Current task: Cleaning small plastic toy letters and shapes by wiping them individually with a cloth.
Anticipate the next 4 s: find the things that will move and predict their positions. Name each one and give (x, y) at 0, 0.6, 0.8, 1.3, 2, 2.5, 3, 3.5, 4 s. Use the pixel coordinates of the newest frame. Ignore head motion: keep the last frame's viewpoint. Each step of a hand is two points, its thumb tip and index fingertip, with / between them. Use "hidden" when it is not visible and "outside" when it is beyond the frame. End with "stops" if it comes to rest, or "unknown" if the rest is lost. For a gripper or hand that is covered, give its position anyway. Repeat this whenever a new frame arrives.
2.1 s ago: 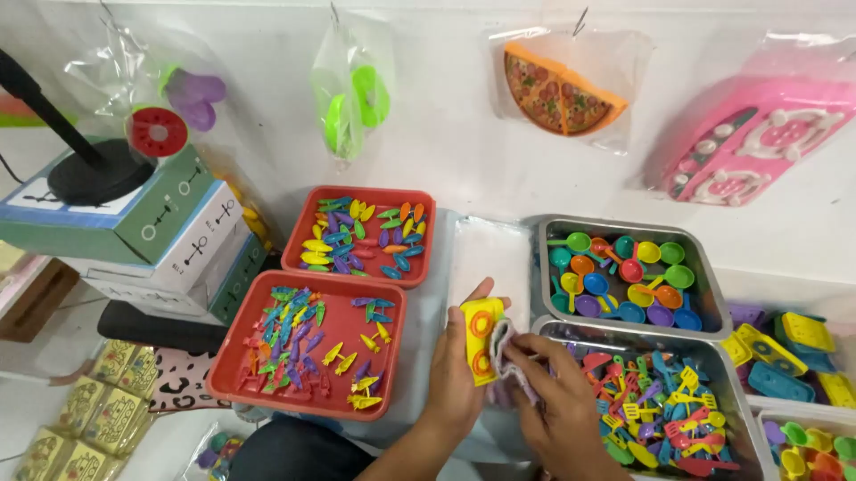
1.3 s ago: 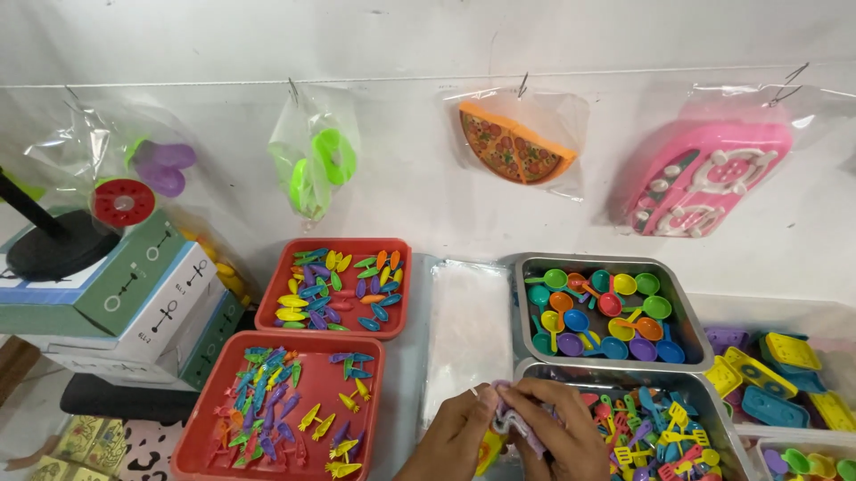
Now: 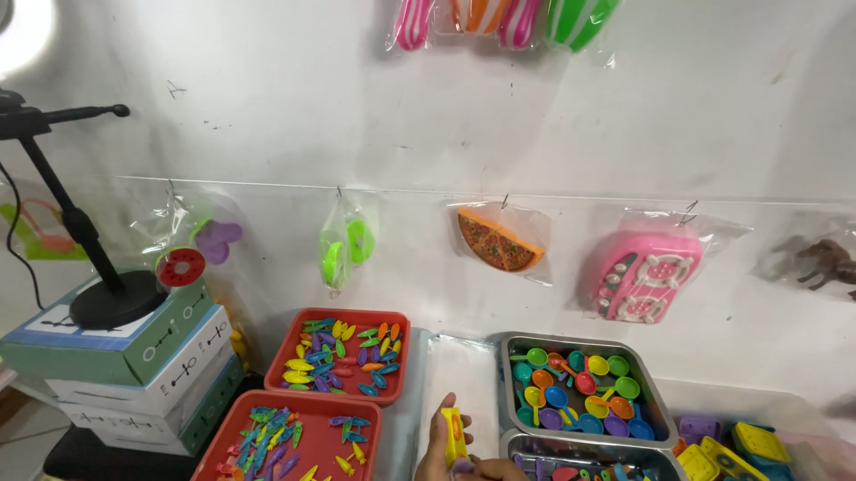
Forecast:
yellow toy stove: (453, 438) (492, 469) (479, 463) (487, 473) (463, 450) (444, 442) (472, 466) (481, 453) (486, 476)
purple cloth: (463, 468) (519, 462) (502, 462) (512, 466) outside outside (496, 479) outside outside
left hand: (434, 412)/(451, 400) (483, 432)/(502, 418) (469, 429)/(491, 409) (472, 455)/outside (468, 436)/(453, 403) (425, 416)/(442, 386) (440, 431)/(482, 408) (452, 430)/(497, 416) (466, 435)/(505, 424)
right hand: (453, 476)/(466, 477) (516, 443)/(510, 429) (496, 469)/(489, 436) (516, 448)/(503, 434) outside/(474, 452) (501, 459)/(511, 439) outside/(488, 462) outside/(473, 480) outside/(481, 469)

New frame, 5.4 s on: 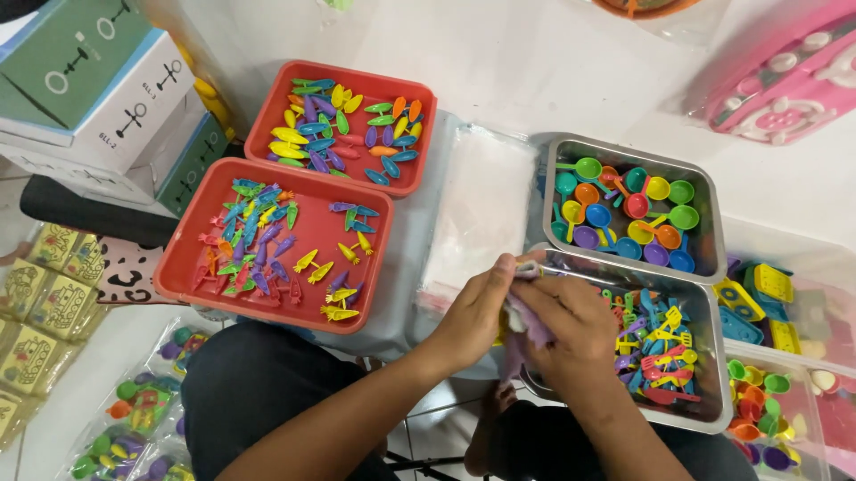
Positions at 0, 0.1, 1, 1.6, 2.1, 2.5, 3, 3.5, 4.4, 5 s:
yellow toy stove: (508, 310) (503, 310) (511, 294) (497, 275) (493, 270) (485, 266) (487, 265) (509, 272) (490, 270) (499, 283)
purple cloth: (526, 321) (523, 325) (543, 310) (520, 313) (512, 322) (511, 337) (509, 322) (509, 325) (496, 326) (525, 294)
left hand: (513, 265)/(555, 259) (508, 265)/(550, 261) (504, 256)/(542, 241) (476, 231)/(528, 228) (470, 223)/(525, 223) (453, 219)/(512, 216) (454, 225)/(513, 213) (486, 249)/(530, 237) (462, 226)/(514, 225) (478, 237)/(524, 234)
right hand: (520, 299)/(505, 287) (529, 301)/(514, 289) (545, 280)/(541, 270) (533, 332)/(505, 291) (517, 326)/(492, 301) (503, 324)/(496, 308) (509, 327)/(484, 302) (522, 300)/(507, 285) (490, 298)/(484, 296) (526, 296)/(513, 284)

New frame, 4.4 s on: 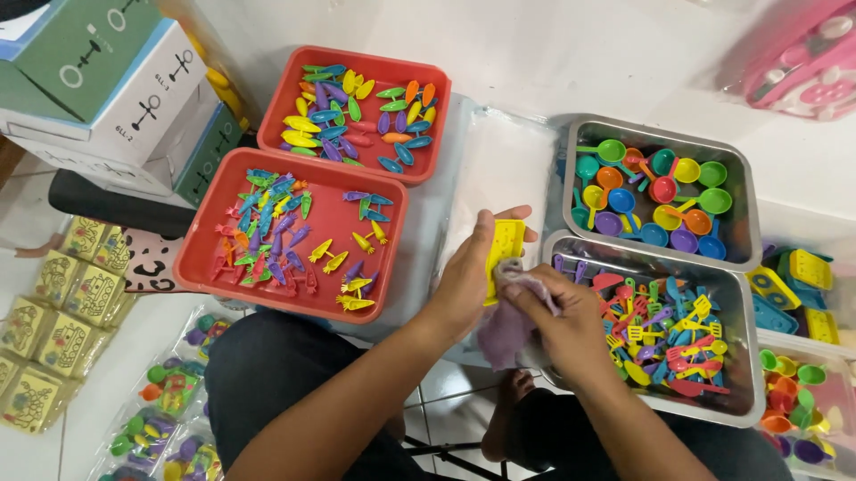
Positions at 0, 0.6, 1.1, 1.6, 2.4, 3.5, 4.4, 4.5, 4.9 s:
yellow toy stove: (504, 258) (514, 271) (512, 271) (540, 259) (533, 265) (531, 283) (532, 267) (540, 275) (539, 266)
purple cloth: (511, 315) (541, 282) (557, 284) (548, 292) (545, 289) (563, 273) (539, 303) (556, 293) (546, 304)
left hand: (475, 213)/(530, 211) (492, 224)/(540, 220) (495, 222)/(545, 227) (532, 227)/(577, 224) (519, 219)/(569, 220) (530, 227)/(578, 226) (510, 222)/(565, 219) (525, 233)/(578, 227) (515, 229)/(568, 220)
right hand: (505, 287)/(499, 285) (542, 284)/(529, 272) (549, 275)/(546, 266) (547, 284)/(530, 278) (536, 285)/(527, 266) (547, 264)/(546, 244) (518, 299)/(513, 287) (536, 286)/(535, 270) (529, 296)/(517, 289)

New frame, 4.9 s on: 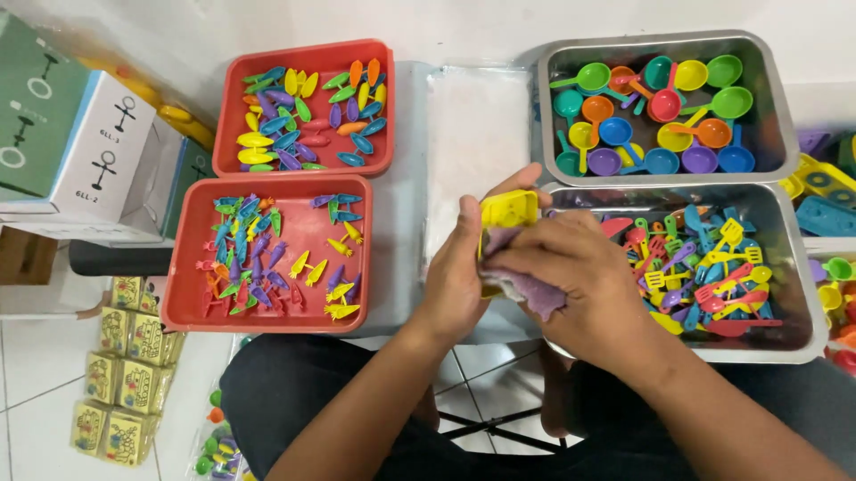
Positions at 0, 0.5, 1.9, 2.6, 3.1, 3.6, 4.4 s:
yellow toy stove: (507, 234) (507, 245) (510, 270) (495, 252) (491, 247) (483, 235) (484, 236)
purple cloth: (523, 274) (533, 246) (532, 251) (540, 245) (537, 246) (521, 259) (523, 262)
left hand: (465, 200)/(534, 173) (475, 194)/(538, 178) (491, 215)/(541, 222) (480, 195)/(547, 187) (474, 196)/(528, 192) (449, 188)/(520, 179) (448, 187)/(516, 179)
right hand: (504, 269)/(486, 265) (527, 251)/(512, 228) (534, 256)/(509, 241) (541, 241)/(510, 235) (546, 247)/(521, 224) (509, 265)/(498, 249) (505, 270)/(495, 260)

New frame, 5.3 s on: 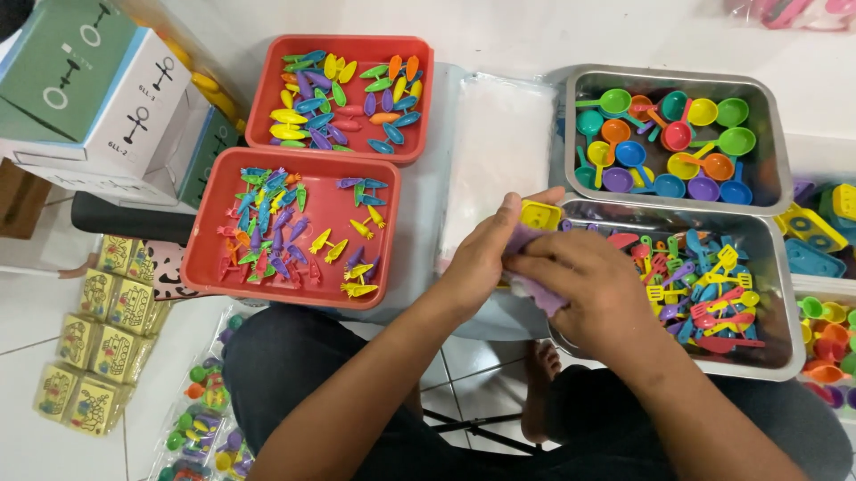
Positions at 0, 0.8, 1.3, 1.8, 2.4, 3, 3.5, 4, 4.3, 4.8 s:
yellow toy stove: (531, 234) (515, 222) (512, 227) (513, 224) (517, 230) (495, 211) (514, 230) (540, 214) (511, 217) (502, 202)
purple cloth: (532, 273) (536, 260) (540, 275) (562, 271) (550, 276) (671, 174) (535, 204) (558, 210) (530, 210) (528, 223)
left hand: (503, 199)/(554, 194) (477, 184)/(543, 164) (474, 184)/(539, 163) (478, 180)/(540, 164) (535, 212)/(505, 160) (497, 183)/(500, 157) (502, 189)/(553, 182) (538, 218)/(538, 158) (497, 191)/(526, 147) (485, 185)/(512, 142)
right hand: (526, 269)/(511, 268) (533, 271)/(519, 251) (530, 280)/(511, 275) (557, 265)/(547, 243) (527, 267)/(535, 217) (695, 175)/(723, 181) (511, 305)/(530, 182) (550, 241)/(562, 171) (516, 258)/(527, 186) (523, 263)/(513, 215)

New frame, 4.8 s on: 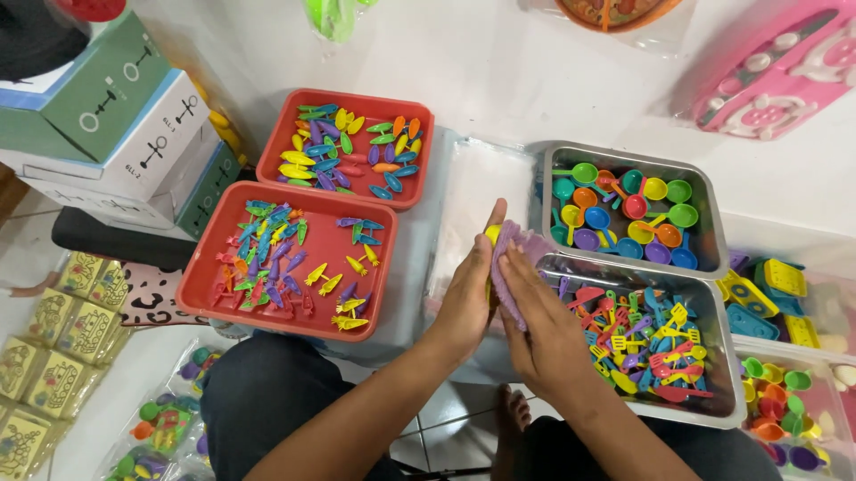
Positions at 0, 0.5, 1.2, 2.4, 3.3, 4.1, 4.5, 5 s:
yellow toy stove: (492, 250) (506, 244) (504, 256) (493, 243) (472, 244) (510, 257) (458, 236) (489, 257)
purple cloth: (514, 270) (517, 276) (525, 278) (504, 294) (500, 285) (506, 288) (499, 292) (595, 272)
left hand: (480, 234)/(502, 200) (485, 236)/(510, 200) (486, 243)/(513, 200) (475, 232)/(505, 199) (431, 214)/(476, 188) (459, 233)/(530, 225) (450, 207)/(465, 189) (517, 245)/(493, 199)
right hand: (508, 306)/(502, 262) (515, 307)/(501, 277) (527, 308)/(532, 258) (508, 312)/(490, 280) (503, 319)/(486, 292) (486, 325)/(481, 283) (515, 320)/(488, 286) (594, 257)/(588, 234)

